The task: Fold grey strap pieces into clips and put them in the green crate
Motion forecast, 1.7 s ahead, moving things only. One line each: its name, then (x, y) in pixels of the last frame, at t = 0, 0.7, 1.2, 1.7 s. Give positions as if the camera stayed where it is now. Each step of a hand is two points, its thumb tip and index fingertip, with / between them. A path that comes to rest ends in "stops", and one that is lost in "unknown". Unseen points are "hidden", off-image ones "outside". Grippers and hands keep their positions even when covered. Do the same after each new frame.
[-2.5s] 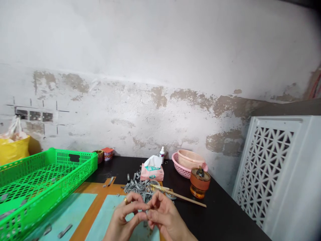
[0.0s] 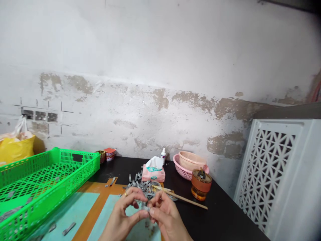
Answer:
left hand: (150, 212)/(148, 207) (144, 212)/(146, 219) (143, 211)/(145, 216) (141, 209)/(144, 213)
right hand: (151, 211)/(156, 204) (152, 214)/(153, 208) (148, 215)/(148, 214) (147, 210)/(150, 212)

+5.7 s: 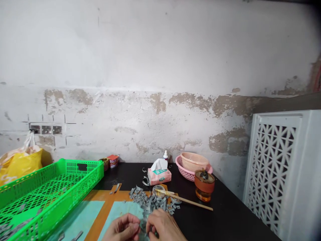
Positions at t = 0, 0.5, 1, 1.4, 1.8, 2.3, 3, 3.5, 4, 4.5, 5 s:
grey strap piece: hidden (151, 215) (151, 218) (143, 224) (139, 228) (140, 225) (141, 223) (143, 230) (142, 236) (140, 239) (144, 233)
right hand: (154, 236)/(147, 234) (154, 217)/(150, 219) (148, 222)/(146, 215) (141, 232)/(144, 224) (138, 235)/(142, 228) (139, 227)/(144, 224) (143, 226)/(145, 224) (147, 234)/(147, 229) (146, 240)/(146, 234) outside/(148, 230) outside/(144, 232)

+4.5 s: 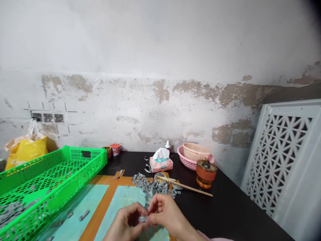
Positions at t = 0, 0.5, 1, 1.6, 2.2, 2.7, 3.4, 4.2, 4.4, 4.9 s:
grey strap piece: (142, 219) (146, 214) (146, 220) (147, 222) (147, 223) (148, 222) (146, 219) (145, 207) (146, 208) (144, 213)
left hand: (152, 225)/(147, 222) (144, 212)/(143, 214) (148, 219)/(146, 221) (150, 220)/(147, 223) (148, 221)/(146, 221) (150, 221)/(147, 222) (149, 216)/(146, 219) (145, 210)/(145, 210) (146, 209)/(144, 209) (149, 216)/(145, 211)
right hand: (142, 225)/(150, 211) (150, 226)/(146, 214) (148, 227)/(149, 222) (148, 224)/(150, 218) (148, 227)/(150, 219) (147, 224)/(150, 220) (144, 224)/(147, 217) (144, 222)/(148, 216) (144, 220)/(147, 206) (146, 216)/(149, 211)

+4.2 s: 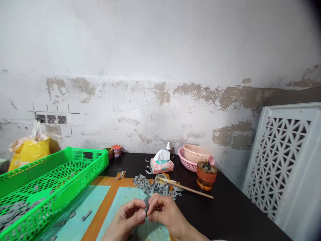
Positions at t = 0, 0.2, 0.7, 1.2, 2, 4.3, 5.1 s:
grey strap piece: (146, 208) (147, 209) (145, 214) (147, 216) (146, 213) (144, 212) (145, 218)
left hand: (146, 210)/(146, 211) (147, 210)/(145, 210) (150, 217)/(147, 212) (149, 216)/(148, 214) (150, 214)/(149, 215) (145, 212)/(141, 211) (147, 238)/(144, 232)
right hand: (145, 223)/(149, 217) (145, 220)/(149, 207) (148, 217)/(150, 212) (146, 220)/(151, 214) (144, 217)/(150, 212) (147, 211)/(153, 205) (146, 229)/(150, 215)

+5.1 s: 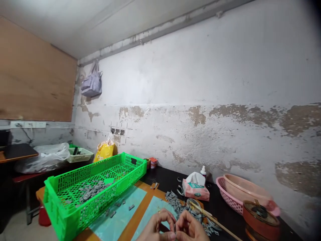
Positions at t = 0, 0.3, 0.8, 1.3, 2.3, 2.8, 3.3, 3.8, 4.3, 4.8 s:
grey strap piece: hidden hidden hidden hidden hidden (184, 228) (184, 225) (185, 217) (182, 216) (183, 224)
left hand: (178, 240)/(175, 236) (181, 229)/(178, 232) (182, 229)/(178, 236) (177, 223)/(174, 230) (155, 199)/(153, 204) (130, 184)/(131, 180) (159, 232)/(164, 238) (183, 214)/(180, 210) (183, 217)/(179, 210) (185, 223)/(181, 218)
right hand: (178, 234)/(182, 228) (179, 230)/(184, 225) (178, 232)/(184, 225) (176, 232)/(173, 228) (189, 229)/(184, 225) (189, 229)/(188, 230) (184, 221)/(184, 223) (184, 211)/(186, 215) (183, 219)/(184, 214) (181, 222)/(187, 215)

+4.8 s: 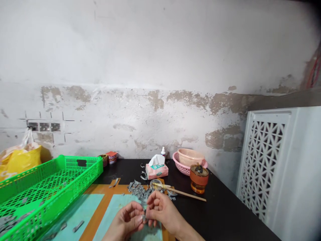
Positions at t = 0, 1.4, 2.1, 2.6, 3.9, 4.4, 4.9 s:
right hand: (143, 216)/(148, 204) (144, 219)/(149, 203) (143, 211)/(150, 203) (144, 215)/(149, 204) (145, 212)/(146, 206) (147, 224)/(145, 222) (148, 225)/(148, 222)

